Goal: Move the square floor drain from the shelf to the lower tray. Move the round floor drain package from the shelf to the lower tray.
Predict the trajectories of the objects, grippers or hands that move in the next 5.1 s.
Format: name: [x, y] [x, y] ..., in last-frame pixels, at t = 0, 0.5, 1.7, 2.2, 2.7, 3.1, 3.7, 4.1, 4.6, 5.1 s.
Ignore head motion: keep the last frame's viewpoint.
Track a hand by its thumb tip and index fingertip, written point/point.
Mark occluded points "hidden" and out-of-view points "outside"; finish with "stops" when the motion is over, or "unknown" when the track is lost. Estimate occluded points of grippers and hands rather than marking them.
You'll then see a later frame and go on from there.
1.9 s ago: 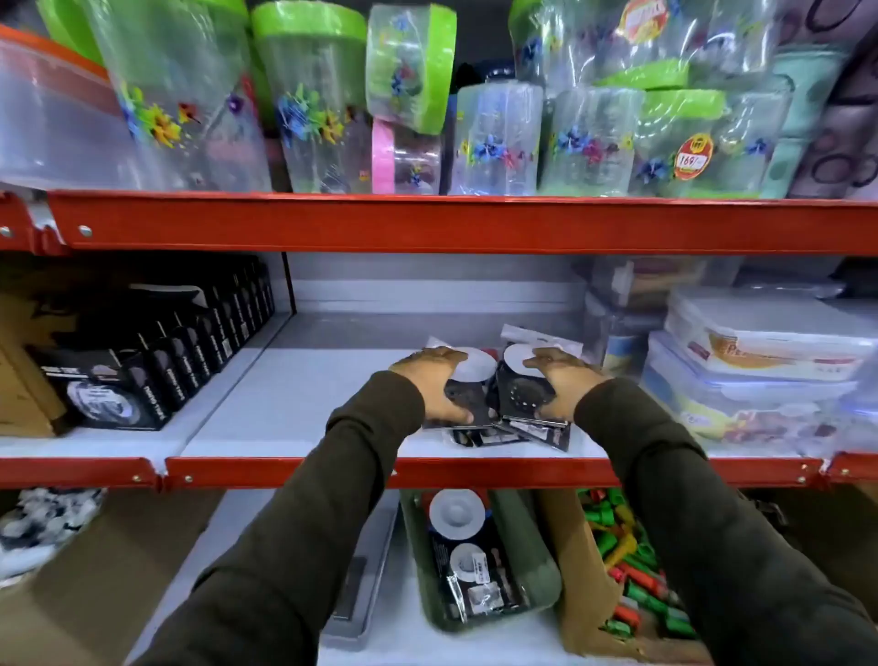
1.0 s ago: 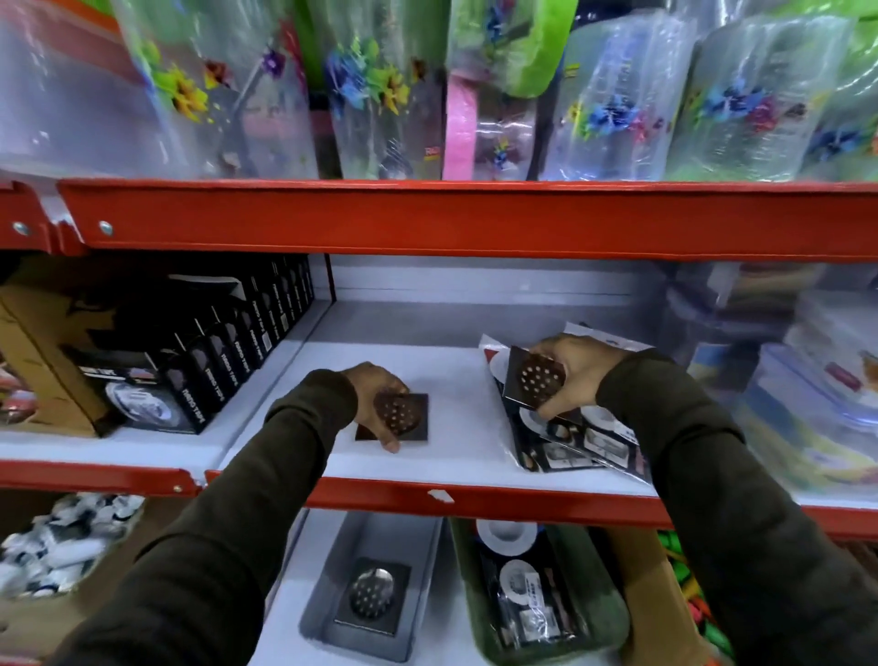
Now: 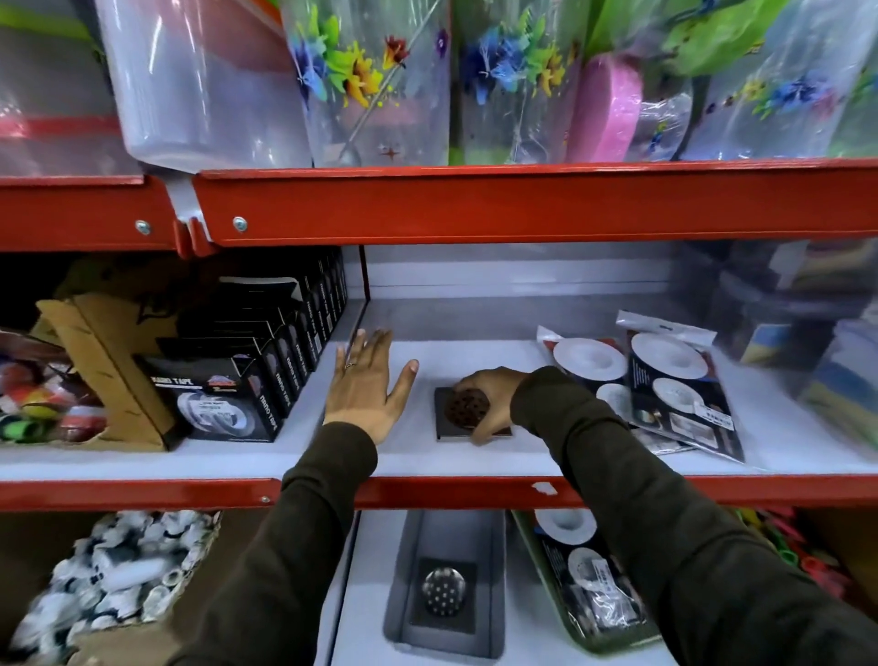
square metal floor drain: [468, 409] [490, 413] [490, 413] [490, 413] [490, 413] [462, 412] [467, 589] [437, 588] [426, 590] [426, 590]
round white drain package: [676, 387] [676, 387] [641, 385] [672, 389] stops
left hand: [410, 362]/[385, 329] [492, 368]/[472, 329] [656, 450]/[632, 431] [675, 444]/[636, 420] [477, 426]/[451, 405] [416, 439]/[404, 387] [398, 435]/[380, 380] [397, 434]/[383, 382] [398, 437]/[383, 382] [398, 442]/[383, 385]
right hand: [473, 441]/[458, 386] [553, 381]/[535, 348] [714, 433]/[700, 402] [746, 440]/[737, 400] [570, 425]/[555, 374] [482, 441]/[458, 384] [477, 660]/[452, 574] [439, 629]/[440, 569] [392, 560]/[414, 561] [465, 450]/[473, 409]

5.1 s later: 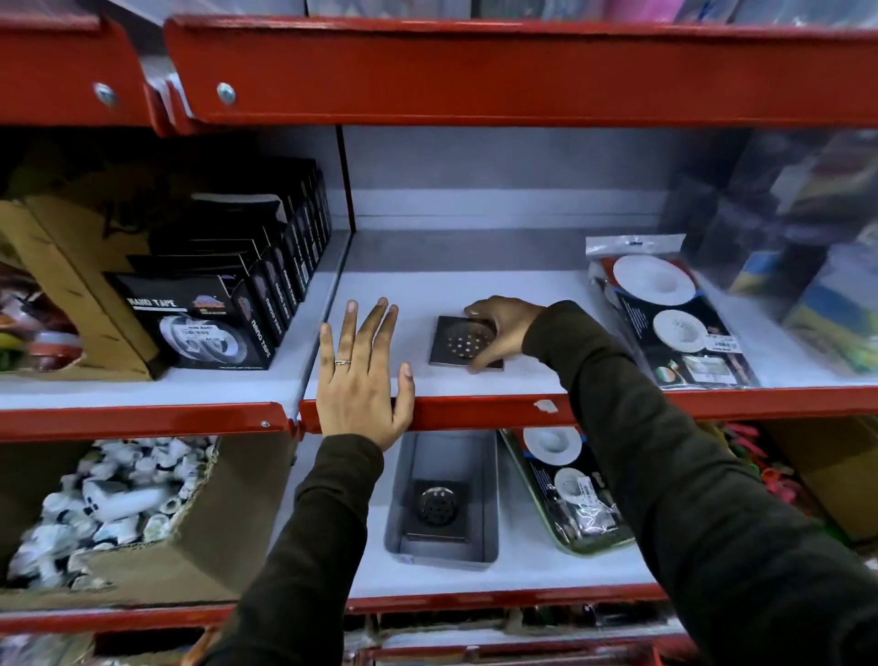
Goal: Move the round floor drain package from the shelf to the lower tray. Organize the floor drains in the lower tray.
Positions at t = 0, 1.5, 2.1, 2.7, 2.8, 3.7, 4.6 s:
square metal floor drain: [466, 342] [438, 502] stops
round white drain package: [671, 313] [671, 313] [677, 312] [807, 528] [786, 584] [711, 519] hidden
round white drain package: hidden hidden hidden [757, 346] [757, 346] [757, 346] [785, 545]
left hand: [401, 364]/[383, 307] [400, 366]/[405, 327] [665, 348]/[639, 355] [820, 648]/[810, 633] outside [699, 382]/[668, 361] [788, 662]/[761, 641]
right hand: [467, 373]/[472, 335] [450, 473]/[473, 485] [740, 364]/[745, 365] outside/[801, 550] outside/[797, 619] [788, 366]/[777, 348] outside/[867, 590]

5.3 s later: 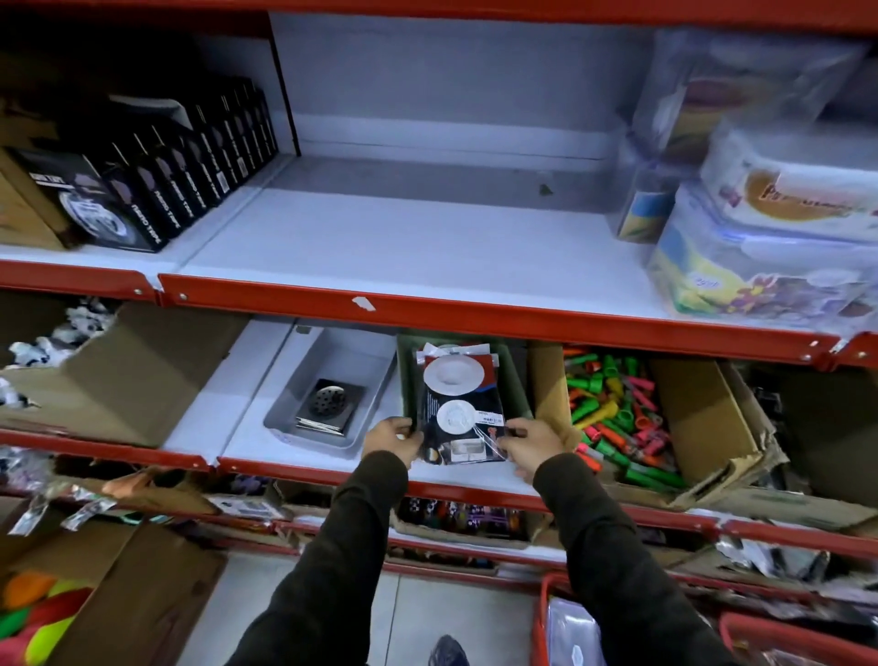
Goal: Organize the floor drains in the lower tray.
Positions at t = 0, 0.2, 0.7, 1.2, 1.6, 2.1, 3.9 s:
square metal floor drain: [329, 404] [329, 404] [327, 399] [331, 411] [335, 408] [340, 397] [332, 385]
left hand: [421, 437]/[414, 430] [379, 416]/[381, 407] [298, 374]/[305, 389] [311, 405]/[306, 405] [328, 388]/[333, 376] [321, 394]/[344, 357] [419, 347]/[421, 374]
right hand: [496, 440]/[501, 431] [470, 405]/[472, 390] [343, 376]/[346, 395] [325, 396]/[345, 403] [331, 426]/[340, 392] [343, 387]/[378, 372] [479, 368]/[487, 386]

